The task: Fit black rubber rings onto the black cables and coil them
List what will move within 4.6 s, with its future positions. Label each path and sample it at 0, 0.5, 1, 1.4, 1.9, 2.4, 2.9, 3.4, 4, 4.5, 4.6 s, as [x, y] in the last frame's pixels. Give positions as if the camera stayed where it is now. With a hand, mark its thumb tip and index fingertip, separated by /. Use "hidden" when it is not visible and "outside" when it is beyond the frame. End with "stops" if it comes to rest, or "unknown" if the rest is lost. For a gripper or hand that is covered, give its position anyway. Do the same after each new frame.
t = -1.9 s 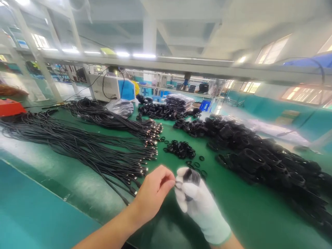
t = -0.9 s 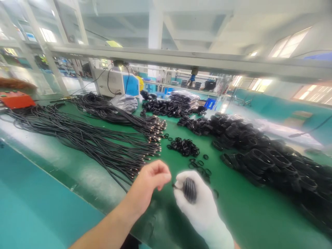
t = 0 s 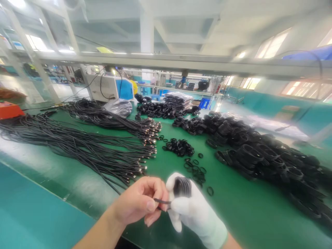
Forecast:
black cable: [182, 187] [180, 183] [176, 184] [172, 185] [186, 184] [181, 180] [176, 173] [171, 179] [186, 169] [211, 135] hidden
black rubber ring: [162, 202] [166, 207] [170, 187] [172, 198] [175, 182] hidden hidden hidden hidden hidden hidden
left hand: [157, 204]/[154, 201] [161, 214]/[160, 207] [165, 197]/[175, 173] [170, 202]/[168, 190] [173, 177]/[174, 177] [176, 174]/[186, 164] [173, 173]/[174, 174] [163, 174]/[174, 168] [162, 152]/[162, 153] [166, 162]/[167, 166] [165, 163]/[166, 168]
right hand: [171, 204]/[171, 190] [171, 197]/[170, 187] [166, 197]/[164, 176] [167, 194]/[168, 169] [184, 202]/[176, 179] [186, 168]/[172, 176] [173, 187]/[170, 169] [170, 193]/[164, 174] [190, 162]/[178, 163] [210, 137]/[213, 134] [210, 137]/[213, 135]

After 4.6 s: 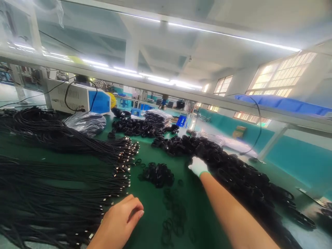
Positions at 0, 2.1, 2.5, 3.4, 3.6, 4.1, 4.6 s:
black cable: hidden outside outside outside outside [190, 248] outside
left hand: [141, 208]/[142, 216] outside [167, 236]/[166, 245] outside [175, 241]/[168, 242] [140, 209]/[139, 217] outside
right hand: [190, 161]/[193, 159] outside outside [208, 202]/[207, 214] outside [210, 222]/[201, 228] [185, 230]/[170, 224]

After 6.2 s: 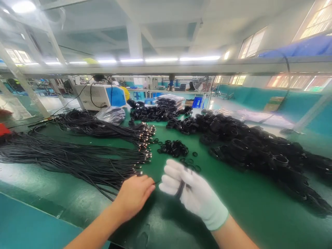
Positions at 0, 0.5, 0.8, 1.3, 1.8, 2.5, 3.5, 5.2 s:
black cable: [181, 190] [162, 223] [167, 206] [179, 183] [160, 208] [165, 218] [162, 219] [166, 201]
left hand: [152, 185]/[151, 190] [159, 203]/[156, 199] [154, 181]/[159, 187] [163, 195]/[161, 203] [161, 198]/[158, 194] [161, 199]/[160, 198] [152, 217]/[160, 209] [160, 190]/[173, 189]
right hand: [184, 171]/[172, 165] [161, 209]/[149, 211] [166, 195]/[158, 188] [181, 167]/[174, 160] [158, 201]/[147, 194] [162, 208]/[153, 211] [152, 244]/outside [161, 214]/[154, 188]

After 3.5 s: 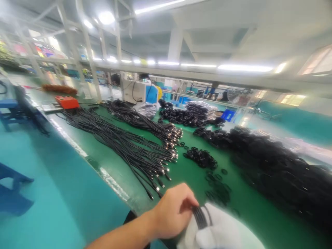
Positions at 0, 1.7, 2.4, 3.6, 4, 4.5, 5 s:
black cable: [201, 217] [208, 203] [203, 199] [206, 194] stops
left hand: [186, 212]/[196, 208] [201, 190]/[214, 195] [198, 188]/[198, 186] [201, 204]/[203, 200] [197, 199]/[204, 198] [196, 202]/[208, 205] [197, 204]/[205, 208]
right hand: [199, 235]/[191, 245] [208, 213]/[194, 186] [198, 197]/[190, 197] [201, 189]/[192, 184] [204, 184]/[197, 184] stops

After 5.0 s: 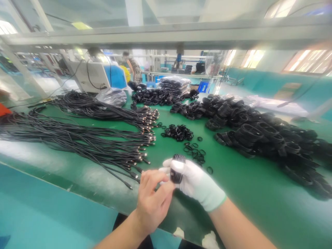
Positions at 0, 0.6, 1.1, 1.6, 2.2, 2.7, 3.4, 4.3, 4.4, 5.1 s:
black cable: [177, 170] [170, 173] [212, 149] [216, 151] [200, 159] [196, 157] [184, 163] [186, 165] [182, 167] [174, 168]
black rubber ring: hidden hidden hidden hidden [175, 159] [175, 175] [177, 169] hidden hidden hidden
left hand: [167, 184]/[174, 186] [162, 170]/[169, 168] [173, 155]/[174, 156] [186, 157]/[185, 158] [171, 161]/[171, 166] [167, 180]/[177, 172] [172, 170]/[175, 174] [179, 158]/[188, 147] [177, 157]/[187, 150] [166, 156]/[175, 153]
right hand: [173, 163]/[167, 164] [161, 187]/[158, 182] [211, 141]/[198, 142] [216, 144]/[205, 143] [204, 164]/[190, 158] [188, 170]/[183, 157] [177, 175]/[176, 158] [189, 148]/[174, 164] [187, 149]/[171, 164] [175, 171]/[166, 160]

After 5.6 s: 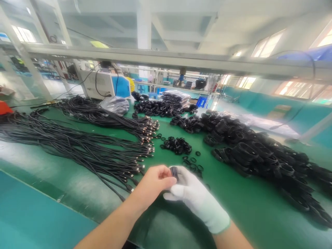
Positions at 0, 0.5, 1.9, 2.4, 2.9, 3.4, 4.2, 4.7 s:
black cable: [174, 176] [170, 178] [172, 180] [172, 172] [187, 163] [211, 131] hidden hidden
left hand: [176, 179]/[171, 182] [164, 174]/[171, 170] [165, 172]/[172, 169] [170, 174]/[174, 166] [164, 162]/[165, 162] [166, 171]/[167, 175] [161, 180]/[163, 176] [108, 140]/[107, 137]
right hand: [174, 188]/[169, 172] [171, 188]/[166, 174] [172, 185]/[165, 171] [174, 179]/[168, 172] [184, 167]/[184, 157] [211, 132]/[214, 130] [178, 163]/[179, 154] unknown

